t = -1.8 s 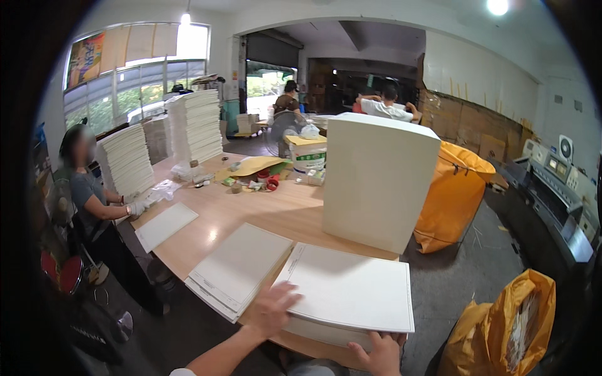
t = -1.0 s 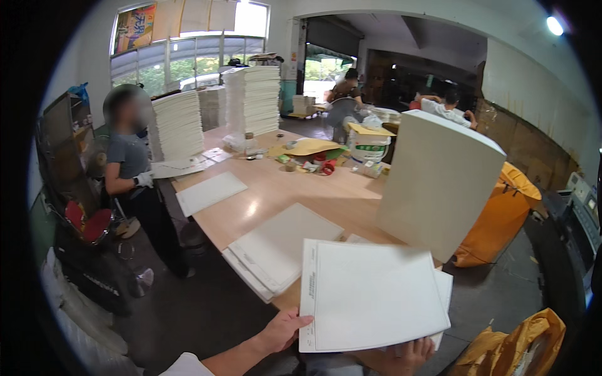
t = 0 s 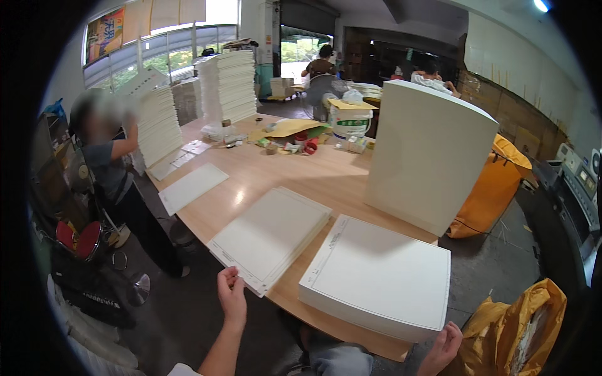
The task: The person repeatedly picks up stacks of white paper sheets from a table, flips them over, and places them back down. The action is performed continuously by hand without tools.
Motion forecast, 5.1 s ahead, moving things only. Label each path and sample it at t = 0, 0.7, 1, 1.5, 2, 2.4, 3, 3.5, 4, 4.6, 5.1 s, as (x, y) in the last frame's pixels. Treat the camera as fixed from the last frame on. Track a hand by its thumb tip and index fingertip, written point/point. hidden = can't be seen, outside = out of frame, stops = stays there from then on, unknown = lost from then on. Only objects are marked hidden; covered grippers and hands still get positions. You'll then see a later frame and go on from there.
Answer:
batch of white printed sheets: (379, 271) (379, 268) (380, 268) (382, 268) (382, 268) (381, 269) (385, 268) (385, 271) (384, 271) (384, 287) (269, 201)
left hand: (246, 278)/(243, 269) (399, 305)/(406, 298) (398, 322)/(413, 296) (398, 306)/(417, 282) (398, 315)/(414, 294) (398, 304)/(412, 293) (399, 310)/(416, 293) (394, 319)/(415, 303) (298, 275)/(308, 268) (313, 306)/(324, 304) (238, 256)/(243, 246)
right hand: (438, 329)/(442, 326) (449, 303)/(445, 318) (452, 295)/(446, 309) (448, 292)/(443, 309) (452, 290)/(448, 308) (450, 290)/(445, 307) (453, 288)/(447, 305) (393, 326)/(404, 317) (380, 328)/(389, 323) (381, 329)/(396, 319) (392, 327)/(402, 311)

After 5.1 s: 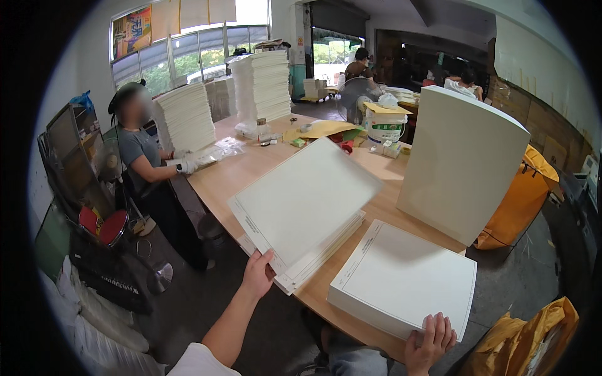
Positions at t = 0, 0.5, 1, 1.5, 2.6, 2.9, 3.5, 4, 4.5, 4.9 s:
batch of white printed sheets: (306, 200) (302, 225) stops
left hand: (271, 252)/(277, 243) (279, 257)/(285, 258) (356, 302)/(361, 291) (422, 309)/(429, 304) (419, 324)/(438, 295) (419, 317)/(438, 291) (417, 327)/(429, 303) (419, 322)/(434, 305) stops
right hand: (415, 334)/(427, 319) (418, 333)/(431, 319) (459, 341)/(457, 338) (463, 338)/(463, 345) (480, 303)/(471, 322) (482, 301)/(471, 320) (479, 302)/(470, 321) (479, 300)/(470, 318) (479, 300)/(469, 316) (448, 326)/(452, 328)

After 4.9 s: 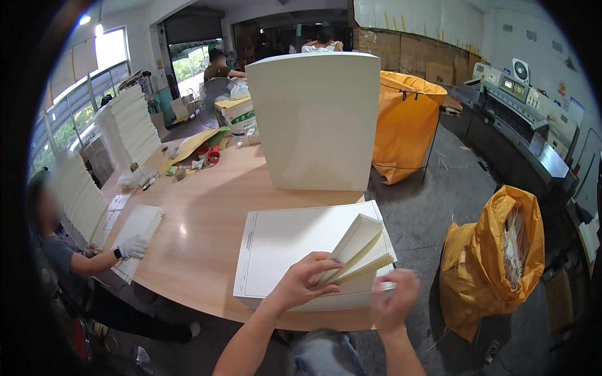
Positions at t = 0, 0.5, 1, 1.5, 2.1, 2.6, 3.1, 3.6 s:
batch of white printed sheets: (310, 247) (316, 250) (321, 270) (195, 243) (204, 265) stops
left hand: (339, 292)/(344, 267) (244, 288)/(248, 279) (251, 311)/(263, 303) (188, 301)/(184, 286) (195, 306)/(201, 304) (237, 290)/(238, 279) (252, 281)/(252, 269) (249, 283)/(247, 273)
right hand: (371, 280)/(379, 279) (335, 304)/(345, 297) (339, 304)/(347, 291) (344, 299)/(348, 283) (376, 306)/(388, 291) (382, 335)/(387, 334) (371, 314)/(376, 313) (384, 332)/(386, 334)

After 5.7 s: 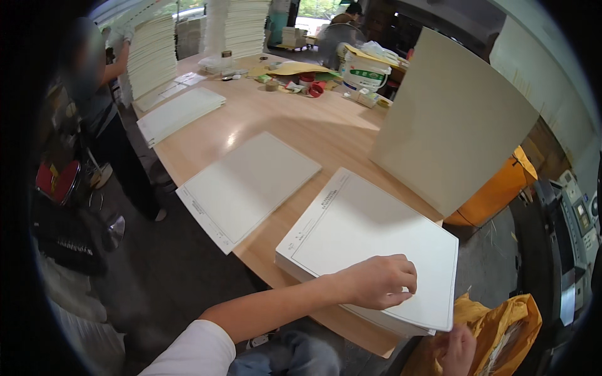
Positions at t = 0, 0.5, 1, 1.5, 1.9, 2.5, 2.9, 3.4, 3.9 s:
batch of white printed sheets: (374, 244) (390, 247) (387, 248) (387, 248) (389, 248) (386, 248) (382, 247) (369, 266) (314, 203)
left hand: (406, 296)/(408, 292) (398, 317)/(418, 291) (400, 308)/(422, 285) (404, 301)/(422, 283) (394, 312)/(418, 292) (394, 309)/(421, 290) (345, 280)/(374, 274) (265, 274)/(264, 269) (229, 242)/(241, 227)
right hand: (449, 328)/(440, 337) (466, 296)/(453, 313) (458, 292)/(448, 310) (460, 289)/(448, 309) (464, 290)/(452, 310) (443, 311)/(440, 320) (369, 321)/(386, 309) (371, 311)/(389, 305) (377, 310)/(403, 303)

